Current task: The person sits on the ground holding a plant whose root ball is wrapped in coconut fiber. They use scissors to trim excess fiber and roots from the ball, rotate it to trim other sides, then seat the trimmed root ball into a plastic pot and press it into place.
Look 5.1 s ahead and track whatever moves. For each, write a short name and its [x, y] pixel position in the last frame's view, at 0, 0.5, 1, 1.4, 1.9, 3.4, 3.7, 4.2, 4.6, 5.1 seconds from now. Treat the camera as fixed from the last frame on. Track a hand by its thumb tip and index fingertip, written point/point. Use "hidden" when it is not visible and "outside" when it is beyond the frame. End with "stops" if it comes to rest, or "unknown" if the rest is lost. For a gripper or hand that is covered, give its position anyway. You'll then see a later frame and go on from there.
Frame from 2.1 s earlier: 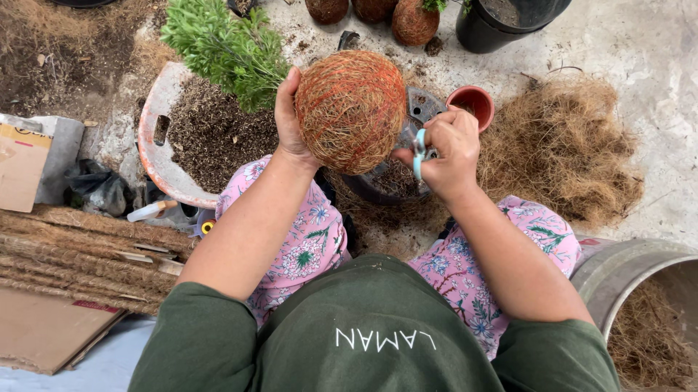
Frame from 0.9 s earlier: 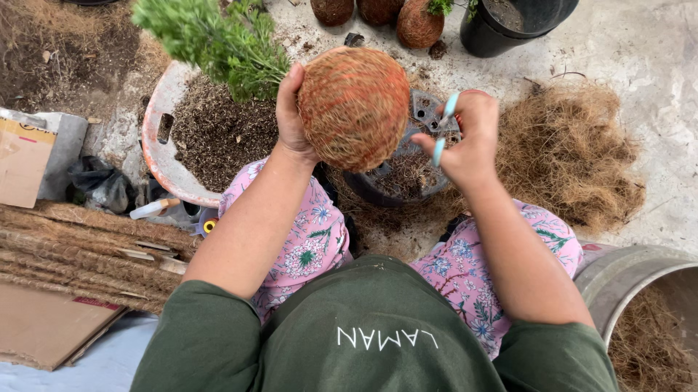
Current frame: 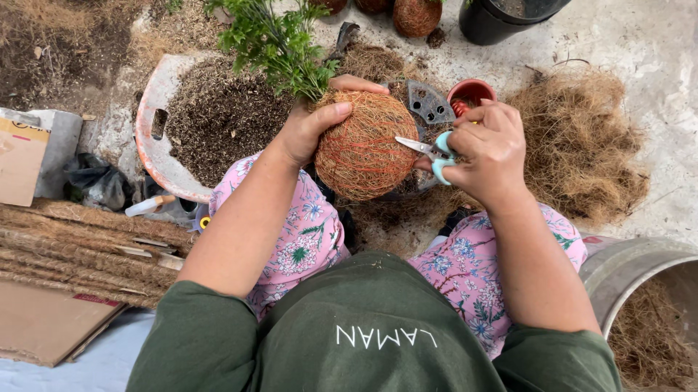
leafy plant with coconut-fiber root ball: [363, 142] [359, 148] [357, 150] [353, 165] [353, 164] [354, 186] stops
scissors with light blue handles: [429, 151] [427, 150] [439, 145] [424, 161] [439, 145] [410, 168] [413, 172] [413, 168] [410, 172] [416, 166]
left hand: [345, 112]/[379, 92] [342, 123]/[378, 100] [336, 127]/[374, 103] [331, 152]/[377, 129] [328, 150]/[376, 125] [365, 181]/[404, 142] [363, 179]/[402, 140] [367, 175]/[401, 135] [371, 177]/[402, 137] [373, 172]/[402, 132]
right hand: [420, 162]/[452, 144] [412, 179]/[448, 139] [420, 169]/[459, 146] [412, 198]/[428, 147] [422, 177]/[446, 146] [411, 207]/[423, 161] [412, 199]/[434, 168] [413, 207]/[425, 157] [411, 206]/[429, 169] [414, 205]/[426, 156]

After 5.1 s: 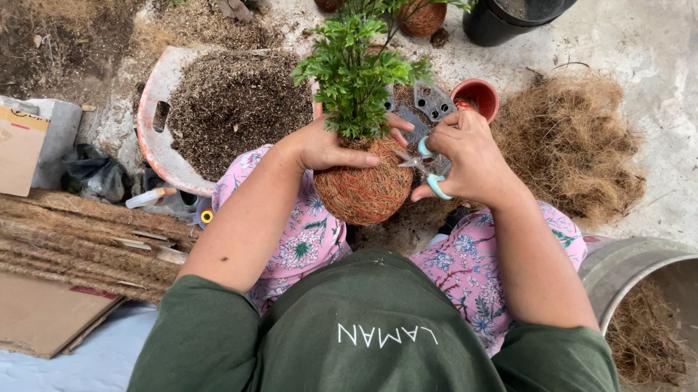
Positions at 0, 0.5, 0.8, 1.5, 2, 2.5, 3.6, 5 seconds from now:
leafy plant with coconut-fiber root ball: [360, 176] [362, 176] [371, 133] [367, 129] [365, 119] [375, 145] [409, 113] [365, 146]
scissors with light blue handles: [419, 163] [423, 163] [474, 95] [425, 117] [419, 111] stops
left hand: [378, 168]/[406, 129] [380, 166]/[406, 126] [373, 111]/[389, 82] [346, 101]/[369, 77] [342, 90]/[361, 66] [383, 131]/[396, 102] [388, 87]/[402, 65] [374, 123]/[376, 98]
right hand: [416, 202]/[428, 153] [417, 190]/[437, 164] [461, 130]/[492, 115] [413, 128]/[442, 106] [416, 118]/[427, 108] [434, 102]/[377, 104] [471, 114]/[451, 82] [398, 160]/[393, 149]

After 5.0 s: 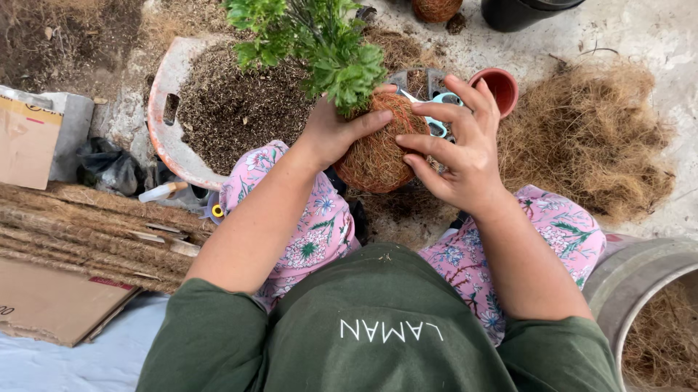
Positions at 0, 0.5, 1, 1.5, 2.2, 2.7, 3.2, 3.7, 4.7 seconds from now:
leafy plant with coconut-fiber root ball: [377, 142] [382, 140] [382, 104] [361, 84] [383, 95] [385, 86] [389, 91] [385, 92] [347, 73]
left hand: [387, 118]/[389, 91] [396, 108]/[401, 94] [370, 67]/[378, 59] [322, 39]/[348, 41] [357, 72]/[360, 46] [361, 68]/[360, 34] [363, 75]/[366, 38] [351, 69]/[362, 38] [295, 41]/[331, 35]
right hand: [411, 156]/[406, 145] [426, 146]/[430, 147] [382, 204]/[386, 198] [379, 251]/[381, 237] [398, 150]/[415, 146] [417, 145]/[428, 142] [409, 160]/[414, 153] [413, 156]/[416, 154] [411, 129]/[411, 138]

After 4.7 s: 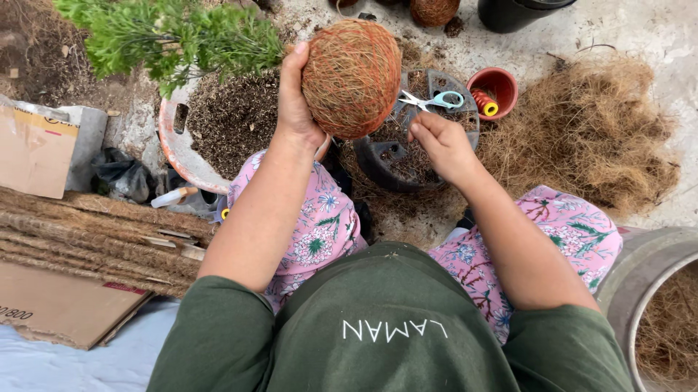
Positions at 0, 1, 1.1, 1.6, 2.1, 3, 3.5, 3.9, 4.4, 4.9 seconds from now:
leafy plant with coconut-fiber root ball: [349, 76] [347, 83] [357, 87] [391, 95] [406, 94] [408, 113] [416, 117] [417, 115] [423, 112] [422, 111]
left hand: [299, 46]/[333, 41] [300, 52]/[333, 45] [312, 53]/[343, 47] [360, 66]/[366, 53] [392, 71]/[384, 55] [414, 92]/[392, 91] [420, 112]/[398, 94] [413, 115]/[390, 81] [428, 118]/[399, 88] [413, 124]/[384, 76]
right hand: [413, 129]/[413, 139] [496, 109]/[495, 123] [443, 135]/[447, 130] [415, 137]/[428, 128] [424, 130]/[433, 127] [455, 130]/[456, 131] [432, 143]/[435, 146] [430, 140]/[432, 142] [436, 134]/[439, 137] [433, 126]/[433, 117]

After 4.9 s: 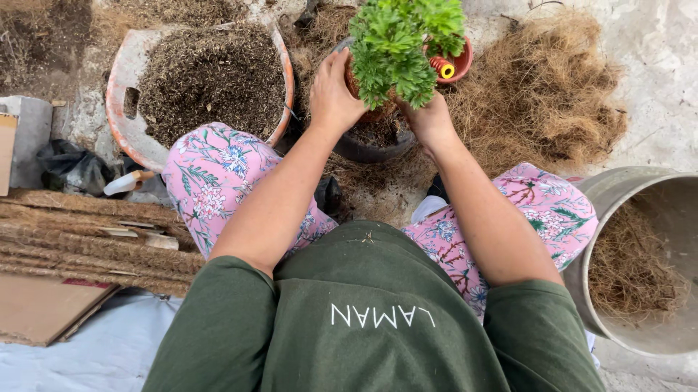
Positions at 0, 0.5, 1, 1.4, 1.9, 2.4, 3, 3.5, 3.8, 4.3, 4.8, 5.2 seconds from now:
leafy plant with coconut-fiber root ball: [381, 78] [371, 75] [371, 75] [371, 75] [371, 75] [369, 65] [368, 79] [371, 74] [371, 75] stops
left hand: [375, 96]/[342, 48] [377, 125]/[383, 101] [392, 121]/[394, 112] [396, 108]/[392, 102] [387, 86]/[388, 83] [383, 89]/[385, 87] [379, 108]/[377, 104] [387, 107]/[383, 96] [386, 111]/[377, 93] [383, 111]/[385, 106] [392, 118]/[385, 106] [391, 119]/[384, 113]
right hand: [394, 95]/[393, 85] [393, 103]/[397, 106] [395, 110]/[395, 115] [410, 99]/[409, 100] [418, 83]/[422, 84] [400, 113]/[400, 115] [385, 122]/[387, 123] [392, 110]/[384, 110] [399, 105]/[386, 101] [397, 105]/[388, 98] [415, 97]/[396, 97] [490, 72]/[481, 64]

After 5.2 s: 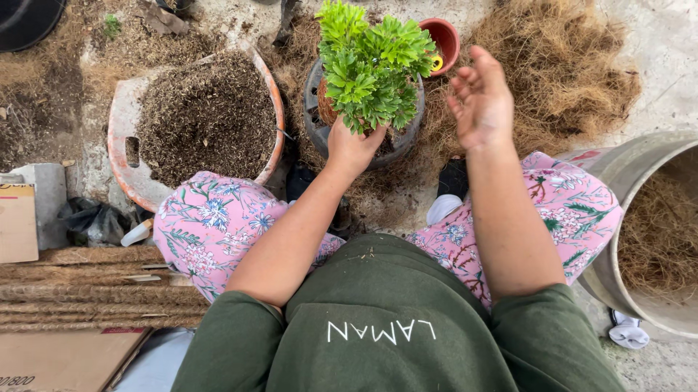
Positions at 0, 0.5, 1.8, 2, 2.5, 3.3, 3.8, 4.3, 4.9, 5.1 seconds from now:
right hand: [482, 56]/[472, 49] [450, 87]/[442, 102] [387, 143]/[392, 131] [390, 145]/[394, 132] [413, 127]/[407, 135] [415, 128]/[416, 104] [413, 123]/[405, 103] [408, 108]/[405, 97] [410, 125]/[406, 108] [394, 121]/[388, 106]

